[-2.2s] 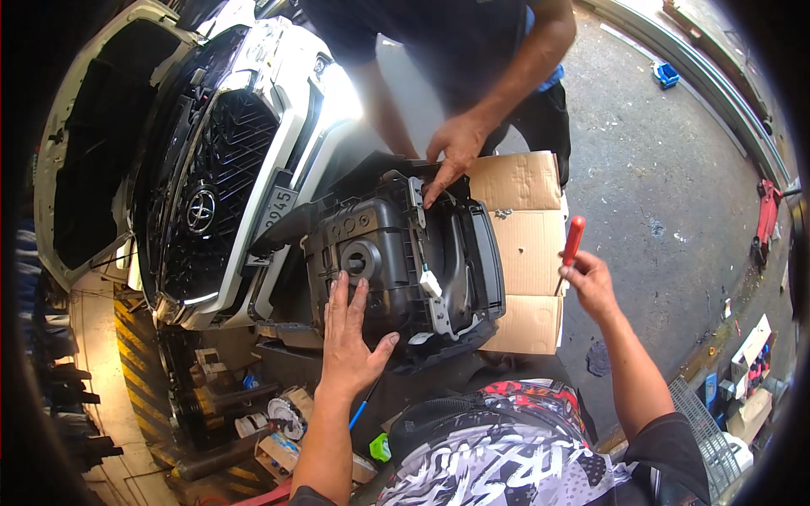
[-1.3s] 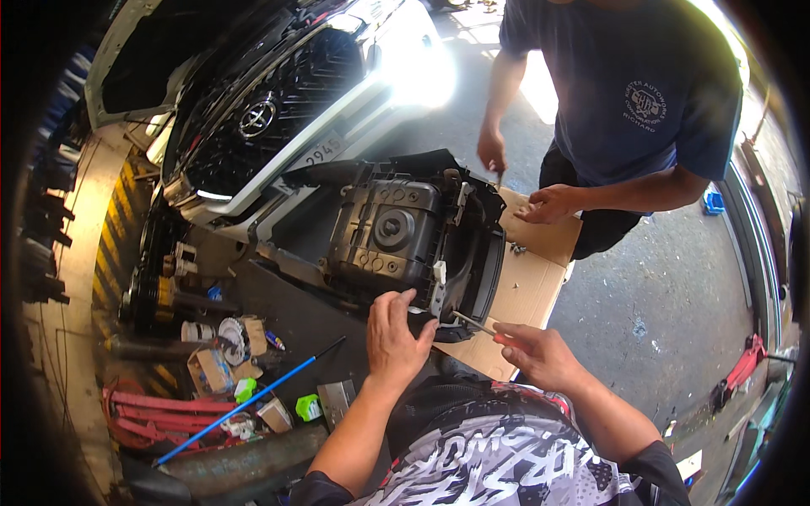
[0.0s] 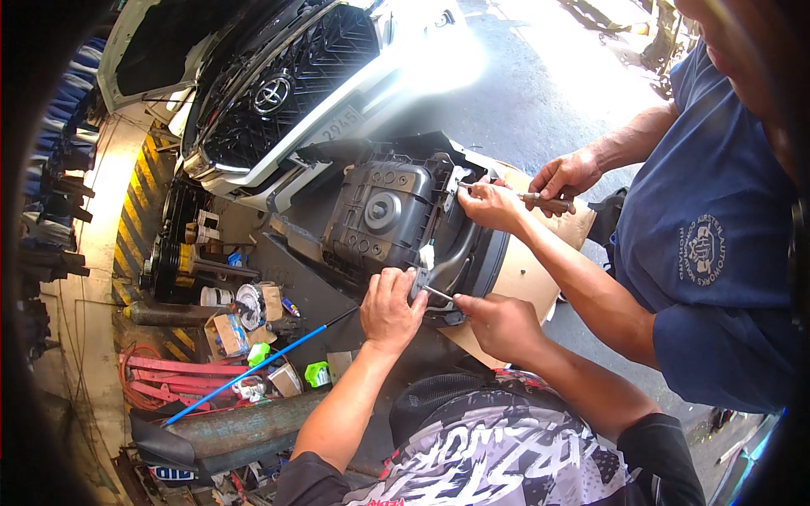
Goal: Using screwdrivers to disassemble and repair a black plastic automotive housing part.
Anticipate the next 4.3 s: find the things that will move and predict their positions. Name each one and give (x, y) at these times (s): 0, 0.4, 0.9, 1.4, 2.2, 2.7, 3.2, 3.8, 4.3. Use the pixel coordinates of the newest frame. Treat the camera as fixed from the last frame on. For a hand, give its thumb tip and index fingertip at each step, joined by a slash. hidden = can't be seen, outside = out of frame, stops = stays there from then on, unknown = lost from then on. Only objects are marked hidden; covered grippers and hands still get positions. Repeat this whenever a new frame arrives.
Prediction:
red-handled screwdriver: (452, 300) (470, 301) (474, 297) (478, 294) (476, 302) (495, 299) (475, 293) stops
left hand: (421, 296)/(412, 273) (428, 293)/(430, 278) (430, 289)/(433, 280) (432, 286)/(430, 278) (423, 286)/(427, 277) (421, 286)/(421, 278) (420, 286)/(416, 278) (418, 273)/(405, 271) (422, 281)/(423, 262)
right hand: (467, 314)/(460, 297) (477, 301)/(469, 288) (484, 310)/(478, 301) (493, 306)/(495, 298) (489, 314)/(488, 300) (506, 316)/(505, 299) (488, 307)/(485, 291) stops

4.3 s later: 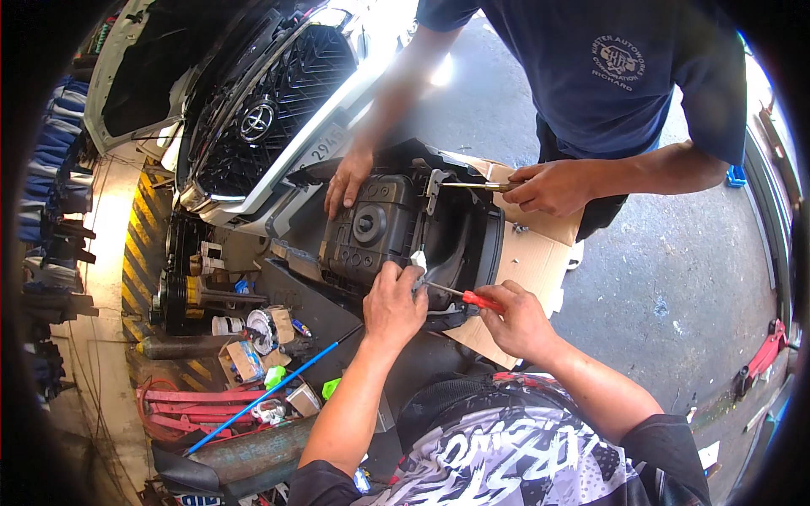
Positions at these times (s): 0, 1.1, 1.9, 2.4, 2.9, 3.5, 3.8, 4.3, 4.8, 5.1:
red-handled screwdriver: (468, 296) (474, 276) (512, 291) (473, 301) (464, 296) (469, 291) (461, 291) (472, 282) stops
left hand: (420, 289)/(419, 269) (428, 283)/(427, 274) (374, 262)/(369, 248) (423, 287)/(415, 270) (422, 284)/(417, 271) (425, 283)/(418, 272) (427, 283)/(419, 272) stops
right hand: (486, 310)/(481, 292) (489, 273)/(485, 270) (521, 308)/(521, 287) (483, 315)/(482, 295) (473, 309)/(472, 293) (483, 281)/(474, 293) (477, 295)/(470, 285) (482, 273)/(483, 274) (493, 281)/(495, 281) (489, 280)/(492, 281)

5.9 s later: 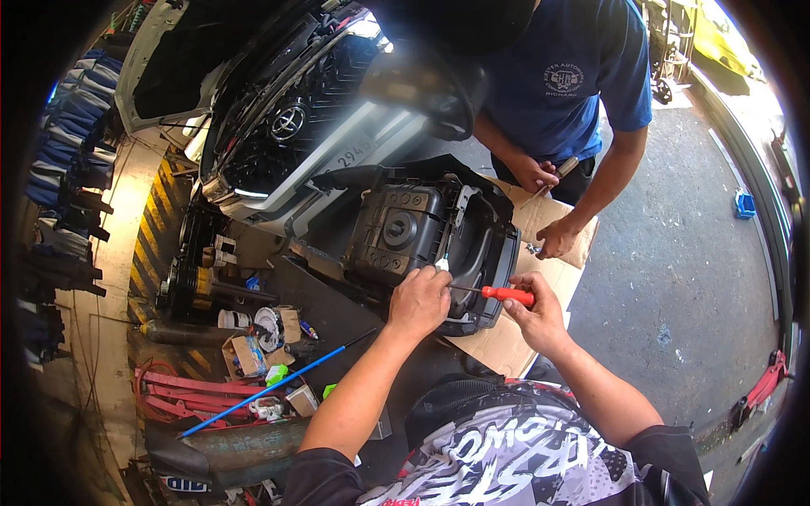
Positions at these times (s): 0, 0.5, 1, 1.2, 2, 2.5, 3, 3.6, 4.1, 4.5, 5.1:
red-handled screwdriver: (491, 292) (489, 296) (530, 312) (549, 320) (566, 378) (509, 323) hidden hidden hidden hidden hidden
left hand: (444, 290)/(446, 280) (444, 289)/(444, 280) (444, 287)/(441, 281) (451, 284)/(445, 278) (521, 285)/(523, 280) (474, 300)/(479, 282) (401, 290)/(390, 243) (417, 287)/(410, 239) (407, 283)/(381, 224) (398, 279)/(373, 234) (378, 270)/(365, 243)
right hand: (504, 298)/(509, 286) (505, 300)/(505, 289) (541, 320)/(539, 300) (564, 326)/(558, 320) (557, 389)/(562, 380) (512, 336)/(517, 332) (471, 292)/(480, 283) (477, 286)/(483, 276) (485, 294)/(484, 273) (491, 290)/(491, 270) (491, 284)/(493, 269)

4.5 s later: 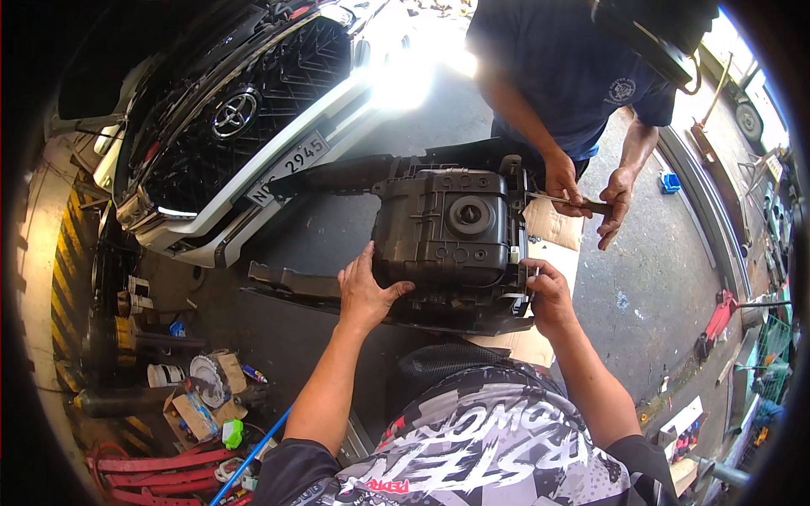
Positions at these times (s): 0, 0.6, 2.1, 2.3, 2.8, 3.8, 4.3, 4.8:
red-handled screwdriver: hidden hidden hidden hidden hidden (552, 356) (468, 368) (462, 355)
left hand: (417, 290)/(365, 242) (394, 282)/(365, 252) (466, 345)/(455, 315) (463, 355)/(457, 323) (450, 348)/(443, 322) (432, 358)/(441, 318) (444, 363)/(457, 325) (459, 337)/(456, 332)
right hand: (528, 281)/(519, 261) (530, 274)/(523, 260) (556, 264)/(546, 256) (560, 257)/(547, 251) (567, 232)/(542, 237) (540, 373)/(547, 369) (463, 396)/(466, 385) (458, 377)/(454, 375)

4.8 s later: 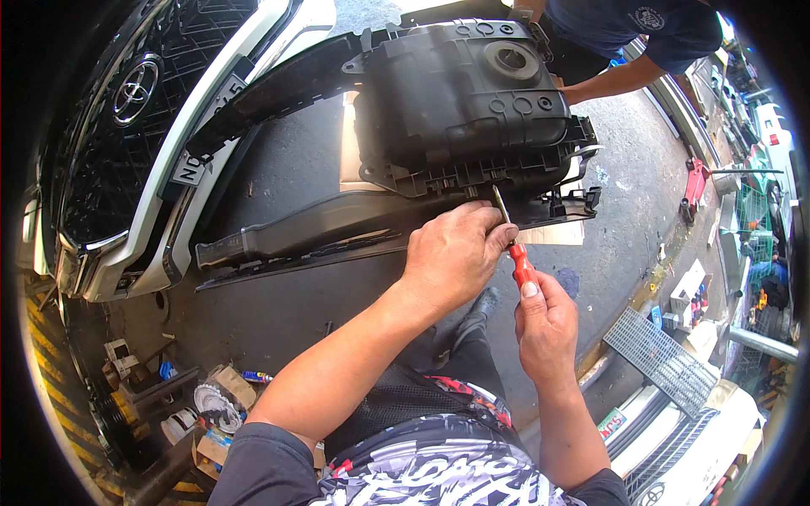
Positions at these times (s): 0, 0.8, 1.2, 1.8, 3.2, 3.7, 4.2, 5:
red-handled screwdriver: (516, 250) (519, 250) (515, 238) (507, 225) (488, 225) (505, 218) (524, 220) (528, 221)
black plastic automotive housing: (456, 124) (457, 122) (463, 115) (459, 107) (466, 95) (463, 91) (456, 102) (462, 105)
left hand: (511, 228)/(497, 225) (514, 221)/(492, 213) (508, 207)/(491, 209) (473, 181)/(479, 159) (479, 173)/(481, 170) (487, 177)/(494, 175) (500, 174)/(503, 175) (497, 172)/(502, 172)
right hand: (525, 279)/(512, 280) (545, 270)/(506, 274) (513, 265)/(508, 262) (515, 242)/(515, 234) (481, 245)/(485, 236) (503, 243)/(505, 232) (530, 235)/(532, 214) (524, 233)/(531, 224)

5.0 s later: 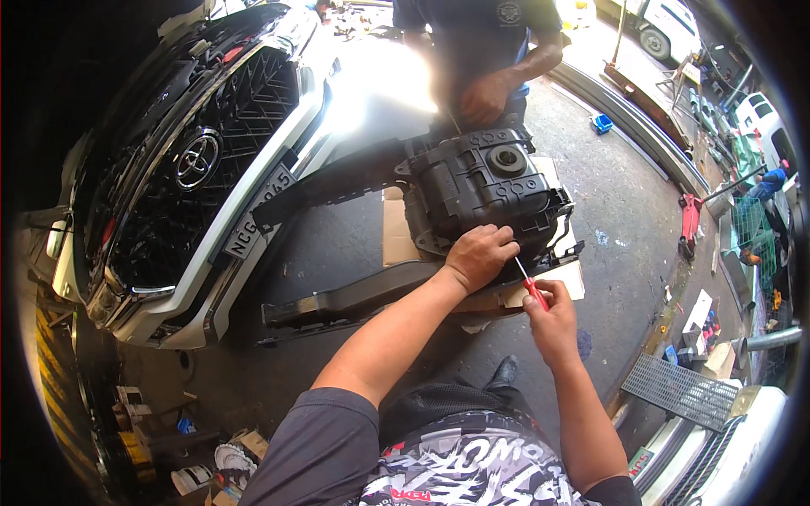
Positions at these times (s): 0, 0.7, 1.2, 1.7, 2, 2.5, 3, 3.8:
red-handled screwdriver: (530, 286) (530, 283) (523, 278) (524, 264) (548, 287) (572, 350) (569, 356) (558, 347)
right hand: (528, 295)/(533, 287) (532, 290)/(537, 278) (528, 294)/(531, 276) (532, 284)/(529, 275) (560, 313)/(557, 293) (573, 361)/(574, 344) (570, 367)/(572, 352) (554, 358)/(560, 343)

